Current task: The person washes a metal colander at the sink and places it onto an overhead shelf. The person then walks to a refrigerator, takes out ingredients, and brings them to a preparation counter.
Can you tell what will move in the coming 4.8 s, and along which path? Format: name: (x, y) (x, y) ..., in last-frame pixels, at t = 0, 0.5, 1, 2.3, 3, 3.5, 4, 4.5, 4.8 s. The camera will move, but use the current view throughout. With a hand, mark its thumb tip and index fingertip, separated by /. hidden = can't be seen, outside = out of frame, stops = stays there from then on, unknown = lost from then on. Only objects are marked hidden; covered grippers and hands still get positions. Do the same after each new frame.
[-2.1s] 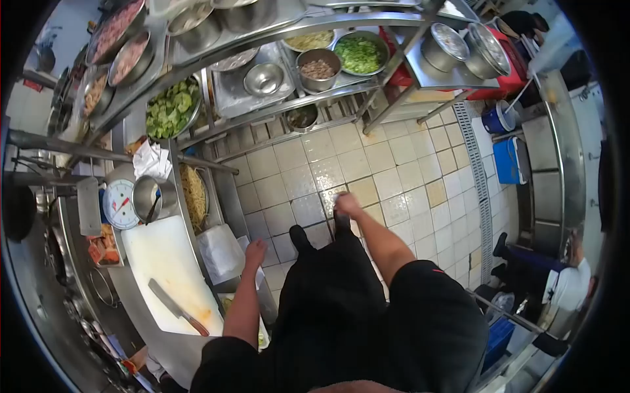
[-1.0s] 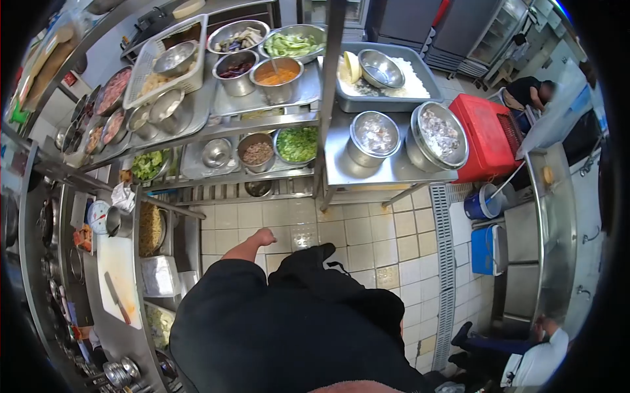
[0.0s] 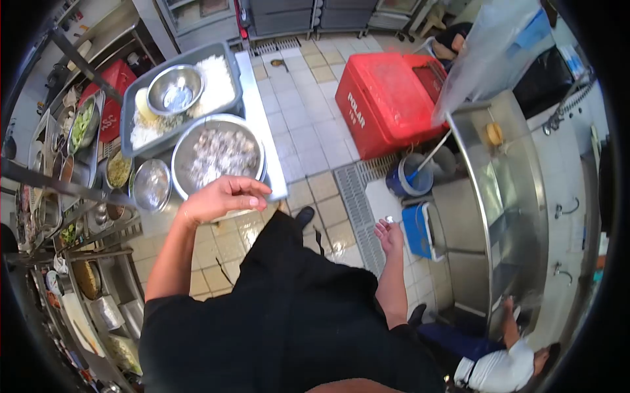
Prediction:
red cooler box with rope handle: (115, 93) (115, 93) (115, 93) (115, 93) (115, 93) (109, 101) (113, 100) (139, 93) (150, 91)
left hand: (258, 204)/(268, 195) (330, 77)/(331, 71) (323, 18)/(317, 14) (182, 22)/(176, 27) (124, 74)/(123, 80) (118, 98)/(120, 103) (115, 115)/(116, 120) (108, 117)/(109, 121) (106, 117)/(107, 122)
right hand: (390, 221)/(386, 218) (424, 191)/(419, 193) (381, 74)/(381, 75) (195, 12)/(194, 20) (140, 45)/(139, 53) (119, 70)/(121, 74) (128, 69)/(128, 76) (150, 50)/(156, 60) (161, 44)/(162, 53)

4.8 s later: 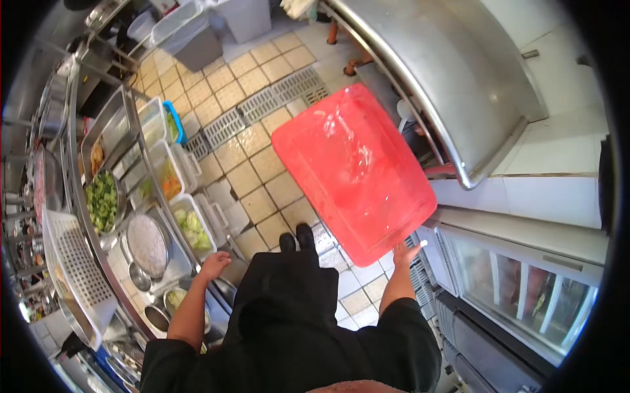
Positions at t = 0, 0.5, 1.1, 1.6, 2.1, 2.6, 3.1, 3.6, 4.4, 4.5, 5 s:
red cooler box with rope handle: (354, 173) (346, 3) stops
left hand: (230, 261)/(228, 256) (193, 189)/(193, 189) (167, 95)/(166, 100) (161, 80)/(161, 85) outside outside outside outside outside outside outside
right hand: (419, 242)/(405, 236) (393, 215)/(393, 214) (384, 33)/(384, 34) outside outside outside outside outside outside outside outside

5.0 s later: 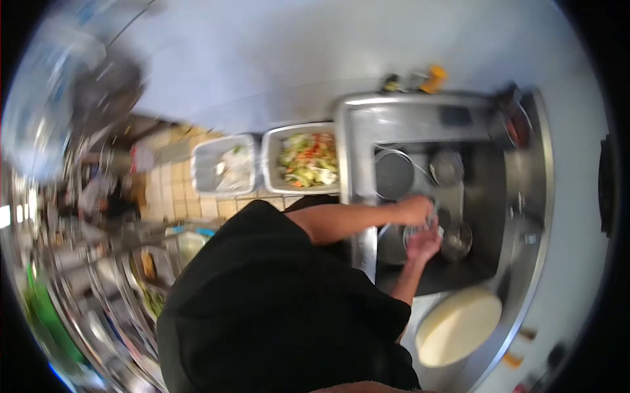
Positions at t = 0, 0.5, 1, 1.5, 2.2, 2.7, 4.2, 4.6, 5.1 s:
large perforated steel colander: (421, 234) (421, 234) (421, 234) (421, 234) (421, 234) (421, 234) (440, 262) (450, 230) (451, 218)
small steel bowl: (431, 238) (423, 240) (415, 243) (415, 243) (415, 243) (415, 243) (454, 253) hidden hidden
gray scouring pad: (427, 220) (405, 247) (404, 284) (415, 306) (403, 303) (385, 321) (417, 304) (508, 254) (524, 231)
curved chrome faucet: (524, 208) (524, 208) (524, 208) (524, 208) (524, 208) (521, 207) (533, 219) (539, 215) (541, 212)
left hand: (420, 221)/(422, 216) (357, 244)/(363, 235) (262, 233)/(269, 227) (224, 232)/(226, 232) (317, 218)/(322, 212) (499, 188)/(503, 189) (438, 258)/(438, 248) (452, 227)/(449, 221) (454, 216)/(452, 213)
right hand: (441, 231)/(433, 216) (427, 239)/(420, 237) (422, 285)/(416, 274) (416, 314)/(420, 309) (417, 310)/(418, 302) (389, 323)/(395, 321) (429, 308)/(429, 301) (529, 246)/(528, 231) (544, 226)/(541, 214)

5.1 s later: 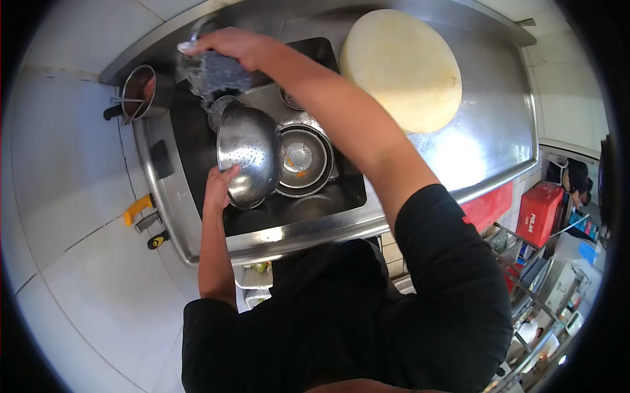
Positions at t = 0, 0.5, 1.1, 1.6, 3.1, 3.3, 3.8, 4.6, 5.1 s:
large perforated steel colander: (248, 156) (243, 153) (264, 128) (263, 134) (270, 112) (272, 109) (254, 119) (288, 121) (293, 110)
gray scouring pad: (215, 74) (270, 58) (251, 112) (292, 97) (315, 81) (296, 102) (254, 152) (276, 85) (377, 149)
curved chrome faucet: (200, 31) (233, 35) (247, 19) stops
left hand: (238, 167)/(240, 161) (231, 169)/(234, 163) (263, 155)/(258, 129) (248, 144)/(249, 126) (317, 139)/(307, 137) (233, 154)/(222, 149) (244, 169)/(237, 164) (255, 169)/(251, 160) (240, 113)/(249, 88)
right hand: (190, 50)/(186, 55) (231, 54)/(240, 49) (252, 120)/(251, 97) (289, 94)/(279, 96) (312, 93)/(313, 75) (322, 91)/(319, 79) (260, 146)/(260, 140) (283, 101)/(280, 96) (379, 163)/(377, 157)

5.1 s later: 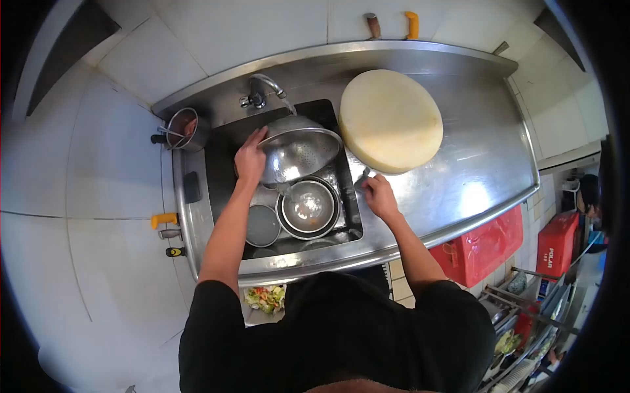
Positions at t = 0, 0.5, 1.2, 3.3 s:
large perforated steel colander: (297, 150) (309, 145) (338, 189) (506, 315)
gray scouring pad: (364, 181) (387, 202) stops
left hand: (259, 149)/(266, 131) (276, 136)/(292, 120) unknown
right hand: (367, 193)/(365, 188) (334, 218)/(337, 198) (375, 203)/(383, 203) (513, 311)/(511, 320)

